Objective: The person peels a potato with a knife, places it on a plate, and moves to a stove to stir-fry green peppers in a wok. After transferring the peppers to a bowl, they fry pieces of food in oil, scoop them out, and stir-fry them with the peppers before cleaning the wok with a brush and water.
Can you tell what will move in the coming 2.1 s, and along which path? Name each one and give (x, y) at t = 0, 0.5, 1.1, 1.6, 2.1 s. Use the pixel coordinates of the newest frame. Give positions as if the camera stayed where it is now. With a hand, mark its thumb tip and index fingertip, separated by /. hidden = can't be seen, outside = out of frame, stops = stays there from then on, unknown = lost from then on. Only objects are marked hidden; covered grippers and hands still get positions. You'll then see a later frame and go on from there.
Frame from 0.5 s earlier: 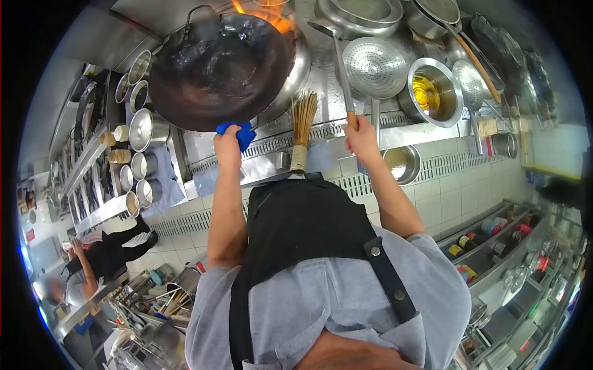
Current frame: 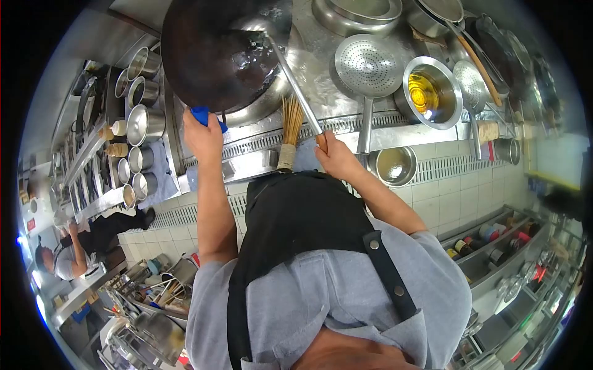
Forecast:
large black wok: (225, 48) (217, 66) stops
bright blue cloth: (205, 117) (214, 124) (226, 141) (243, 162) (243, 162)
long metal ladle with wooden handle: (290, 81) (311, 76) (317, 87) stops
left hand: (209, 113)/(191, 107) (206, 118)/(204, 117) (212, 134)/(219, 136) (221, 189)/(207, 183) (247, 240)/(241, 234)
right hand: (318, 147)/(324, 141) (319, 144)/(322, 145) (317, 144)/(322, 144) (311, 159)/(310, 162) (300, 177)/(305, 180)

